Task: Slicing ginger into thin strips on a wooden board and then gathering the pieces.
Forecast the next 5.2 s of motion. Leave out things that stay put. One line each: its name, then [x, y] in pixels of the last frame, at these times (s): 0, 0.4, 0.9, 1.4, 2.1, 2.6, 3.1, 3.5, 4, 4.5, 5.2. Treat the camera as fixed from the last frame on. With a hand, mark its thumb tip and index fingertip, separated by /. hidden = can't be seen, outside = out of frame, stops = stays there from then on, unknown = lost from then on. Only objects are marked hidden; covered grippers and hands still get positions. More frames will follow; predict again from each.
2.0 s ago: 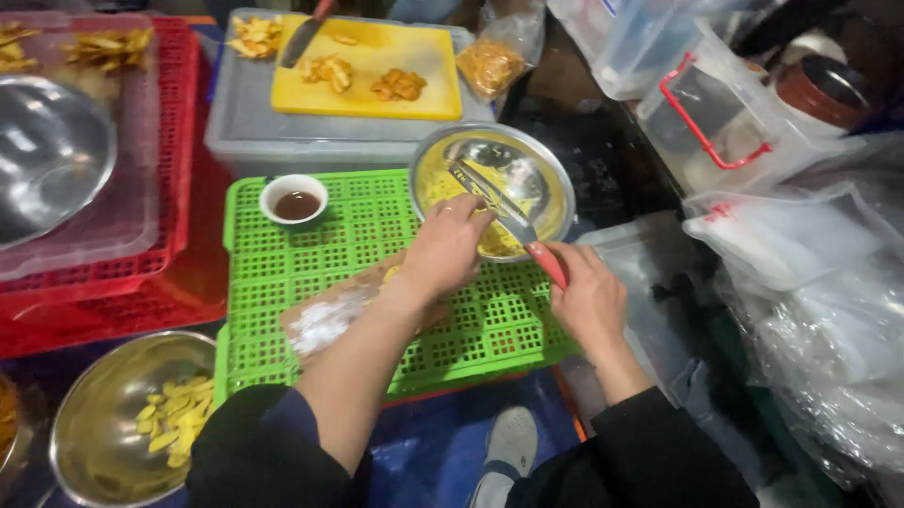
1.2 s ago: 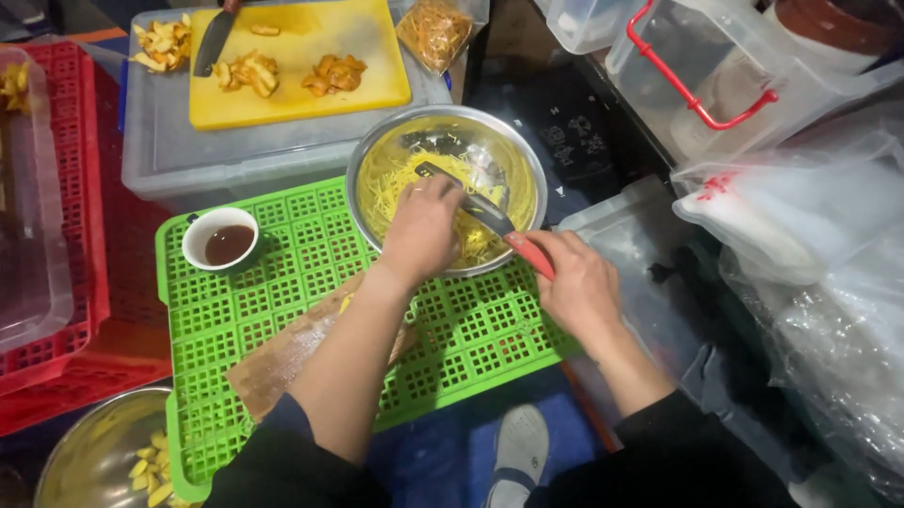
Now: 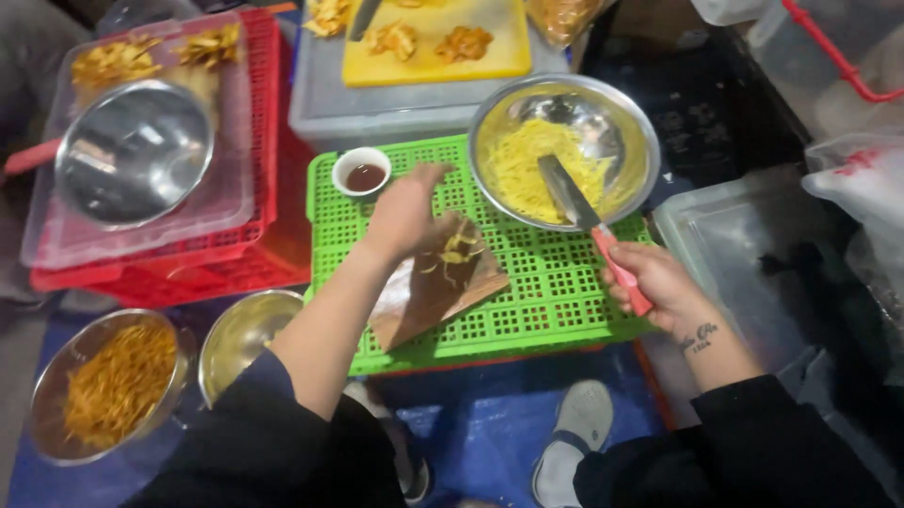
red-handled knife: [590, 226] [549, 279] [520, 340] [500, 341] [611, 251] [605, 260] [551, 307] [552, 319] [529, 355] [492, 359] [482, 343]
left hand: [452, 213]/[453, 170] [430, 342]/[433, 251] [445, 327]/[422, 276] [446, 327]/[428, 278] [442, 332]/[416, 256] [438, 277]/[437, 278] [447, 274]/[443, 273] [437, 292]/[435, 285] [433, 295]/[430, 287] [427, 296]/[430, 291] [407, 280]/[421, 264]
right hand: [610, 246]/[601, 249] [585, 322]/[573, 302] [559, 385]/[550, 348] [530, 378]/[522, 346] [657, 306]/[641, 262] [641, 330]/[639, 283] [607, 355]/[592, 320] [605, 373]/[590, 341] [565, 406]/[558, 368] [520, 411]/[518, 376] [503, 396]/[503, 361]

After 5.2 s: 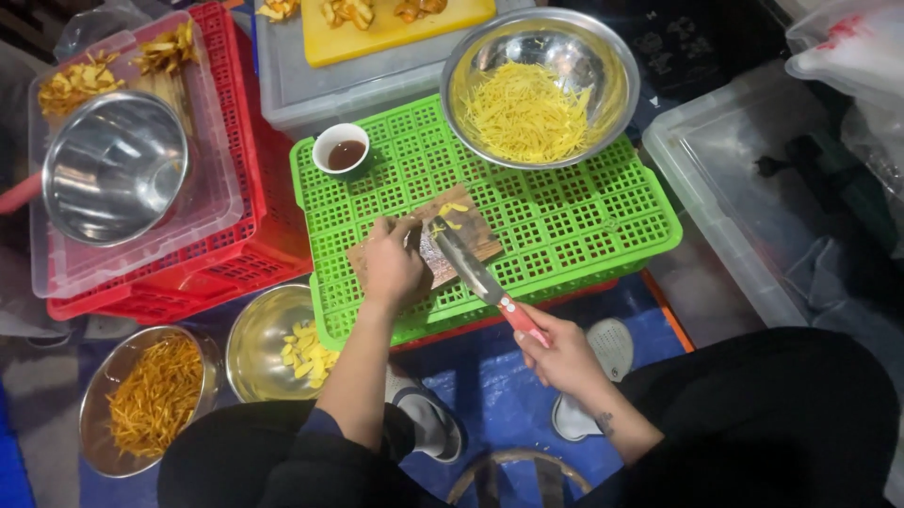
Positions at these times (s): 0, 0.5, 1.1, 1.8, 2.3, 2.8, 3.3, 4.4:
red-handled knife: [492, 291] [483, 287] [481, 286] [576, 164] [586, 174] [573, 166] [570, 168] [542, 193]
left hand: [410, 245]/[420, 226] [413, 246]/[421, 230] [412, 243]/[419, 233] [410, 261]/[403, 218] [433, 302]/[421, 213] [449, 248]/[454, 219] [448, 232]/[449, 228] [446, 244]/[444, 235]
right hand: [520, 336]/[515, 304] [508, 327]/[503, 300] [508, 329]/[505, 300] [610, 232]/[607, 183] [648, 232]/[617, 182] [626, 236]/[615, 187] [612, 224]/[609, 187] [587, 244]/[580, 204]

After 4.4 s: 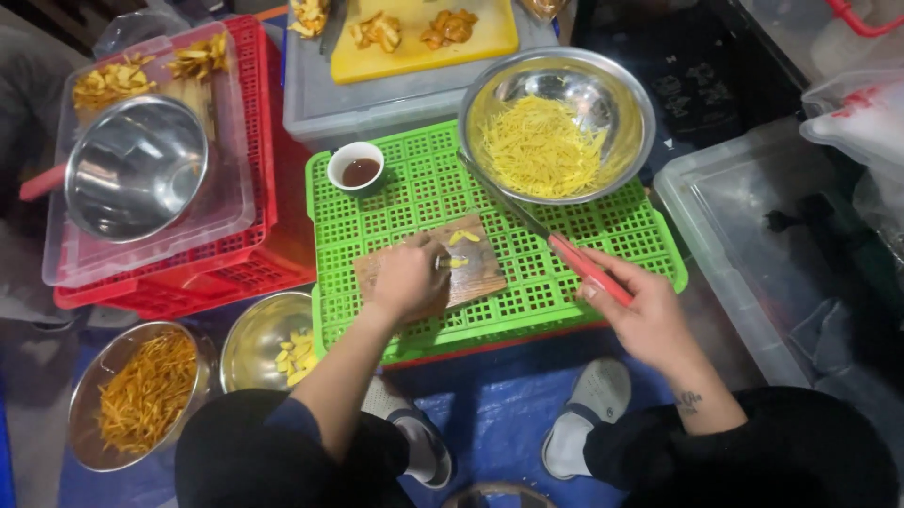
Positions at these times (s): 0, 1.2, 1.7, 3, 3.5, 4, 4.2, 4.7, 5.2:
red-handled knife: [542, 231] [514, 293] [488, 318] [476, 332] [468, 325] [459, 327] stops
single ginger slice: [456, 262] hidden [434, 280] [428, 284] [433, 282] [425, 275] stops
left hand: [444, 269]/[444, 259] [437, 273]/[424, 282] [433, 300]/[428, 292] [435, 309]/[430, 293] [441, 317]/[436, 293] stops
right hand: [583, 287]/[579, 247] [558, 340]/[547, 304] [540, 380]/[519, 329] [517, 391]/[496, 341] [502, 385]/[483, 334] [492, 392]/[471, 340] [487, 388]/[466, 337] [493, 384]/[474, 335] [485, 379]/[465, 333]

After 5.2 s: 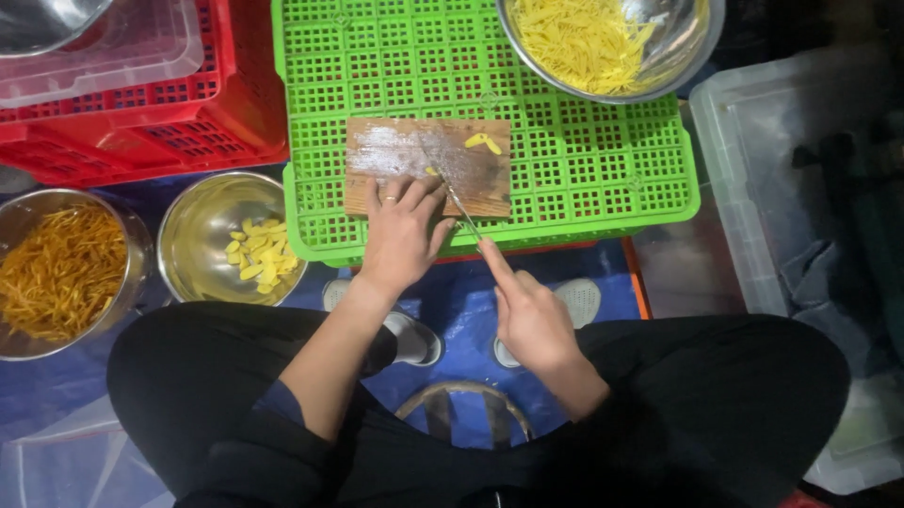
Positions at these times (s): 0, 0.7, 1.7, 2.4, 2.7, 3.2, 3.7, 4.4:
left hand: [453, 223]/[444, 191] [448, 221]/[442, 195] [442, 210]/[442, 198] stops

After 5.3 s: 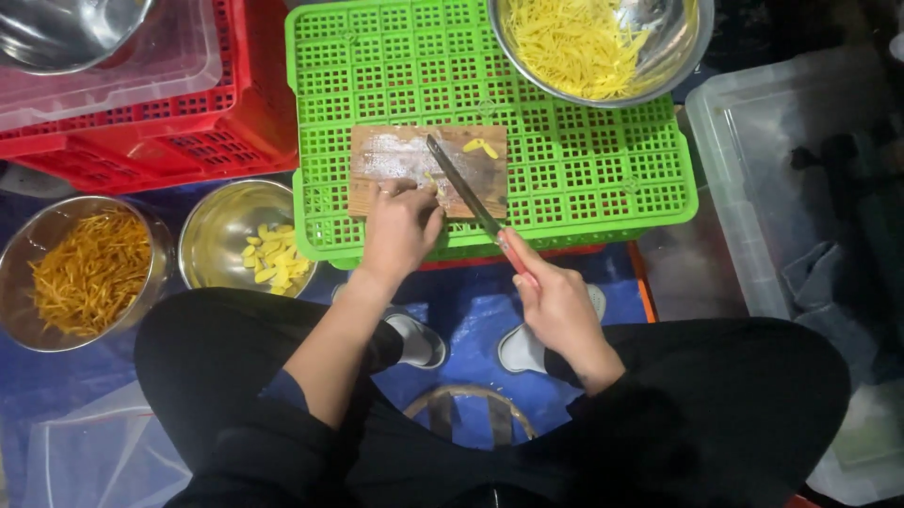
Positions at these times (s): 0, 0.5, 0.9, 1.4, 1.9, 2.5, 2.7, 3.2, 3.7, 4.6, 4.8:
red-handled knife: [486, 222] [474, 226] [469, 219] [487, 219] [476, 225] [490, 218] [476, 227] [477, 221] [472, 238] [516, 215] [556, 169]
left hand: [440, 212]/[437, 211] [440, 212]/[437, 212] [442, 212]/[438, 212] [439, 213]/[436, 213] [438, 213]/[436, 213] [433, 213]/[432, 214] [434, 214]/[432, 216] [437, 215]/[434, 213] [395, 189]/[398, 177] [431, 181]/[431, 170] [408, 176]/[410, 168]
right hand: [520, 283]/[506, 229] [507, 287]/[491, 235] [502, 280]/[485, 229] [520, 280]/[509, 230] [514, 287]/[499, 238] [525, 283]/[516, 233] [509, 285]/[494, 237] [510, 277]/[499, 228] [519, 293]/[496, 254] [559, 263]/[534, 231] [603, 233]/[582, 196]

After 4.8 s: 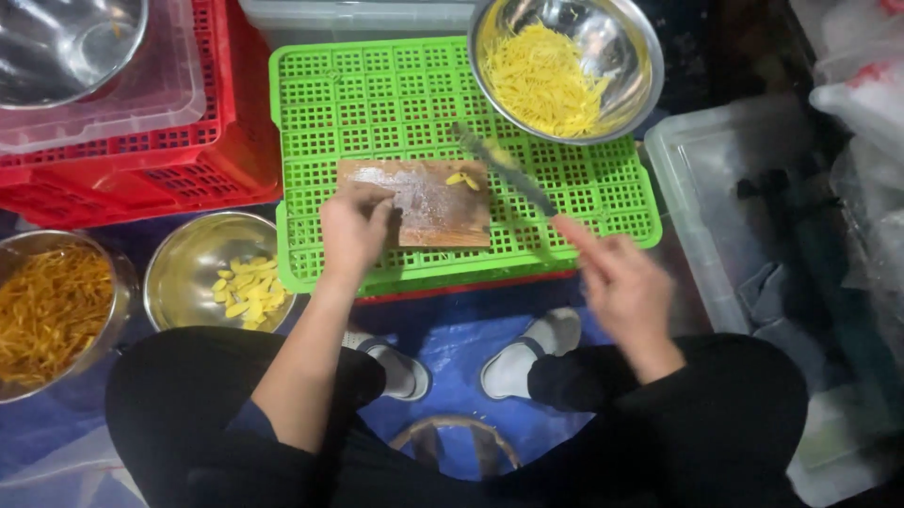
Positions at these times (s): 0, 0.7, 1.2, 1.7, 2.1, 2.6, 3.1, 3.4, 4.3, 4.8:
red-handled knife: [537, 199] [608, 132] [576, 147] [594, 147] [603, 132] [551, 254] [531, 265] [537, 262] [449, 267] [300, 287]
pair of ginger slices: [462, 179] [462, 179] [462, 179] [462, 179] [462, 179] [463, 184] [457, 188] [456, 186] [378, 190] hidden
left hand: [393, 206]/[395, 199] [419, 216]/[414, 187] [495, 164]/[499, 129] [555, 95]/[571, 74] [473, 127]/[483, 109] [451, 194]/[448, 185] [453, 196]/[449, 192] [452, 198]/[448, 182] [379, 196]/[375, 180] [194, 265]/[181, 250]
right hand: [582, 258]/[562, 224] [624, 192]/[627, 175] [608, 216]/[614, 179] [619, 205]/[619, 170] [623, 205]/[634, 167] [583, 303]/[582, 270] [562, 312]/[559, 281] [568, 310]/[566, 279] [485, 313]/[481, 276] [355, 312]/[340, 283]

